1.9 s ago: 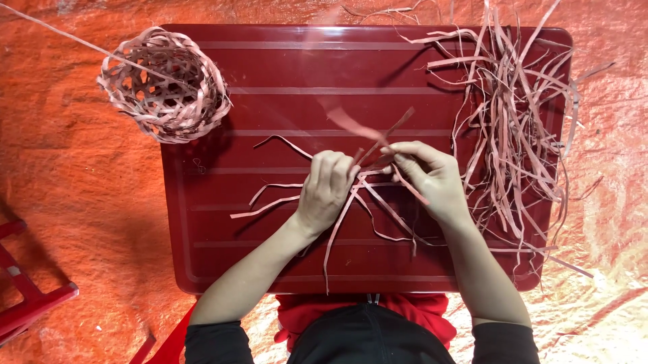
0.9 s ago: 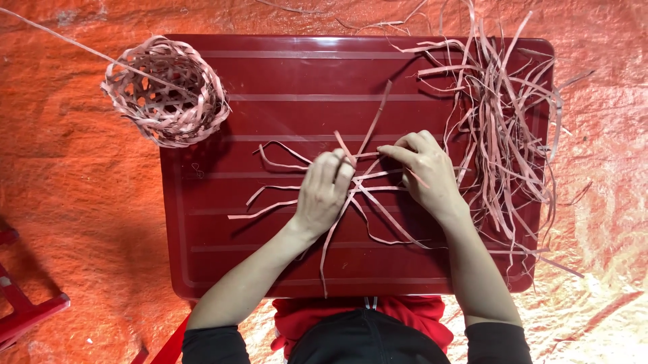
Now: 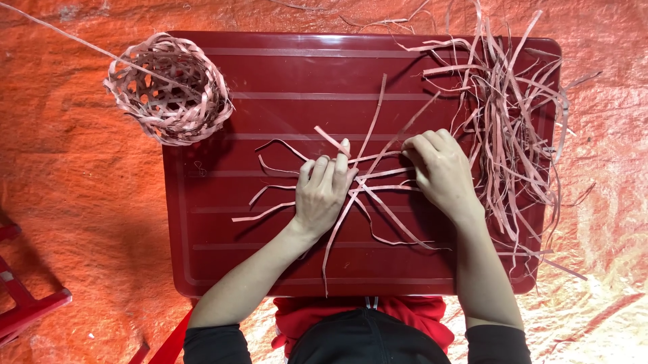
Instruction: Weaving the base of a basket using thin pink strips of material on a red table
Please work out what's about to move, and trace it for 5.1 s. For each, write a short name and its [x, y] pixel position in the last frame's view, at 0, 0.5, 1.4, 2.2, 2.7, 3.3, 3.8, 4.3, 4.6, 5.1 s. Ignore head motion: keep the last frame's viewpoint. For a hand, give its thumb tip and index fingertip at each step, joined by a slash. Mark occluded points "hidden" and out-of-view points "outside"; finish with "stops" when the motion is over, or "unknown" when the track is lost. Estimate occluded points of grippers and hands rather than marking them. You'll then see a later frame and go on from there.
thin pink strip: [357, 160] [361, 156] [358, 161] [350, 164] [349, 166] [347, 167] stops
left hand: [355, 169]/[344, 152] [339, 169]/[353, 154] [354, 165]/[341, 140] [340, 193]/[338, 166] [334, 189]/[336, 172] [337, 194]/[345, 173] [335, 180]/[331, 166] [334, 181]/[334, 176] stops
right hand: [408, 154]/[410, 149] [405, 153]/[407, 151] [401, 163]/[405, 153] [362, 189]/[360, 163] [361, 187]/[358, 170] [360, 185]/[357, 173] [361, 188]/[356, 171] [362, 189]/[357, 172] [361, 185]/[357, 173] [361, 184]/[356, 175]

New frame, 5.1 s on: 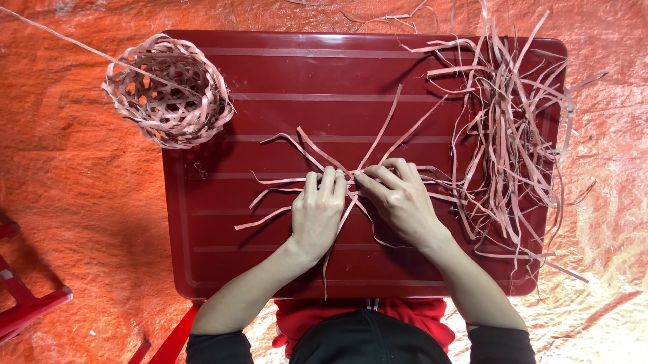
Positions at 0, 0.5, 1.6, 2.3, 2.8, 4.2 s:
left hand: [335, 180]/[337, 178] [337, 194]/[342, 178] [333, 183]/[329, 180] [335, 193]/[338, 178] [337, 196]/[342, 181] [323, 202]/[330, 183]
right hand: [363, 187]/[358, 177] [364, 188]/[360, 177] [363, 191]/[359, 176] [363, 188]/[359, 181] [363, 189]/[362, 185] [403, 210]/[400, 201]

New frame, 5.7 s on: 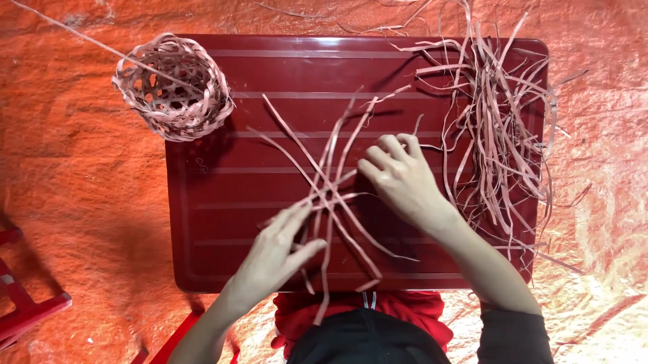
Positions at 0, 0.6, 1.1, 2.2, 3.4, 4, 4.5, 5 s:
star-shaped woven base of pink strips: [328, 196] [342, 197] [345, 192] [337, 185] [332, 188] stops
long curved pink strip: hidden [482, 141] [476, 176] [343, 224] [298, 177] [300, 170] [297, 172] [297, 167]
left hand: [324, 247]/[314, 206] [349, 248]/[356, 226] [349, 225]/[354, 194] [347, 236]/[359, 202] [319, 199]/[326, 186] [314, 197]/[325, 186] [319, 202]/[318, 180] [317, 200]/[322, 176]
right hand: [365, 163]/[369, 168] [438, 159]/[458, 155] [482, 195]/[479, 198] [362, 234]/[354, 210] [355, 190]/[351, 177] [353, 189]/[352, 184] [352, 191]/[346, 180] [351, 191]/[346, 182]

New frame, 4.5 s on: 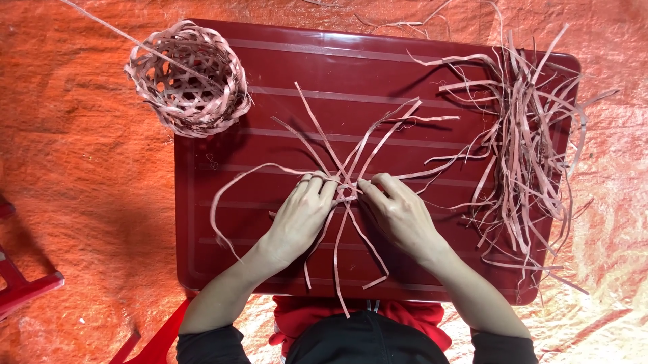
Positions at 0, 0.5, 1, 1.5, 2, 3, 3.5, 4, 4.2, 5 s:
star-shaped woven base of pink strips: [347, 192] [348, 192] [348, 193] [348, 192] [348, 192] [347, 194] [349, 193] [351, 193] [352, 195] [360, 204]
long curved pink strip: [312, 174] [313, 169] [314, 172] [313, 176] [314, 175] [311, 179] [310, 181] [304, 160] [334, 81] [345, 177]
left hand: [332, 206]/[334, 184] [331, 204]/[339, 180] [334, 204]/[340, 180] [333, 201]/[338, 187] [333, 209]/[334, 187] [337, 207]/[330, 197] [339, 207]/[332, 190] [327, 194]/[326, 178] [318, 172]/[309, 151] [324, 152]/[320, 122]
right hand: [368, 198]/[363, 186] [367, 198]/[362, 188] [367, 198]/[361, 186] [366, 197]/[362, 187] [366, 197]/[362, 187] [368, 196]/[361, 190] [370, 198]/[360, 187] [378, 187]/[374, 179] [413, 177]/[402, 170] [475, 198]/[466, 181]

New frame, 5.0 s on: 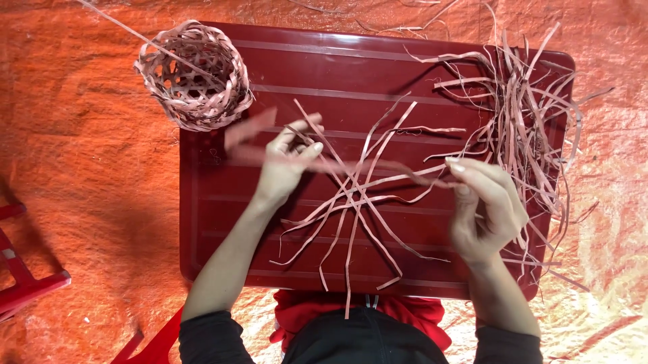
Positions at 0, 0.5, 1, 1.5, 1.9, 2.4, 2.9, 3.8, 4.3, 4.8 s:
left hand: [321, 147]/[318, 118] [349, 197]/[357, 188] [340, 191]/[348, 179] [335, 191]/[310, 163] [347, 206]/[337, 168] [346, 203]/[340, 171] [338, 198]/[337, 166] [338, 197]/[338, 176] stops
right hand: [463, 184]/[455, 169] [395, 155]/[377, 150] [383, 163]/[384, 159] [377, 169]/[378, 165] [372, 167]/[375, 167] [371, 188]/[365, 173] [364, 190]/[358, 167] [364, 179]/[360, 170] [365, 178]/[361, 176] [368, 177]/[364, 176]

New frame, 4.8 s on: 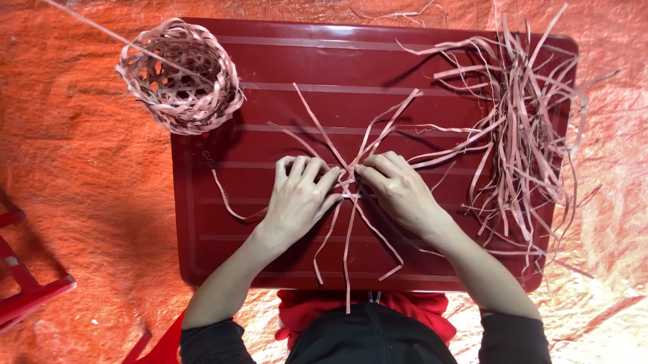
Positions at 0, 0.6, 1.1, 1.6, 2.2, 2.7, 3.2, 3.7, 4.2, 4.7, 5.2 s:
left hand: [336, 197]/[337, 172] [322, 164]/[327, 144] [344, 179]/[360, 167] [339, 173]/[349, 155] [341, 171]/[349, 154] [337, 170]/[350, 151] [340, 171]/[346, 147] [343, 177]/[355, 156] [340, 175]/[344, 175] [337, 175]/[352, 160] [330, 182]/[332, 161]
right hand: [364, 174]/[359, 173] [366, 181]/[360, 173] [356, 172]/[354, 163] [354, 170]/[349, 164] [351, 175]/[345, 165] [362, 175]/[347, 168] [361, 175]/[349, 172] [360, 175]/[347, 172] [360, 172]/[349, 170] [349, 173]/[350, 169] [351, 177]/[349, 172]

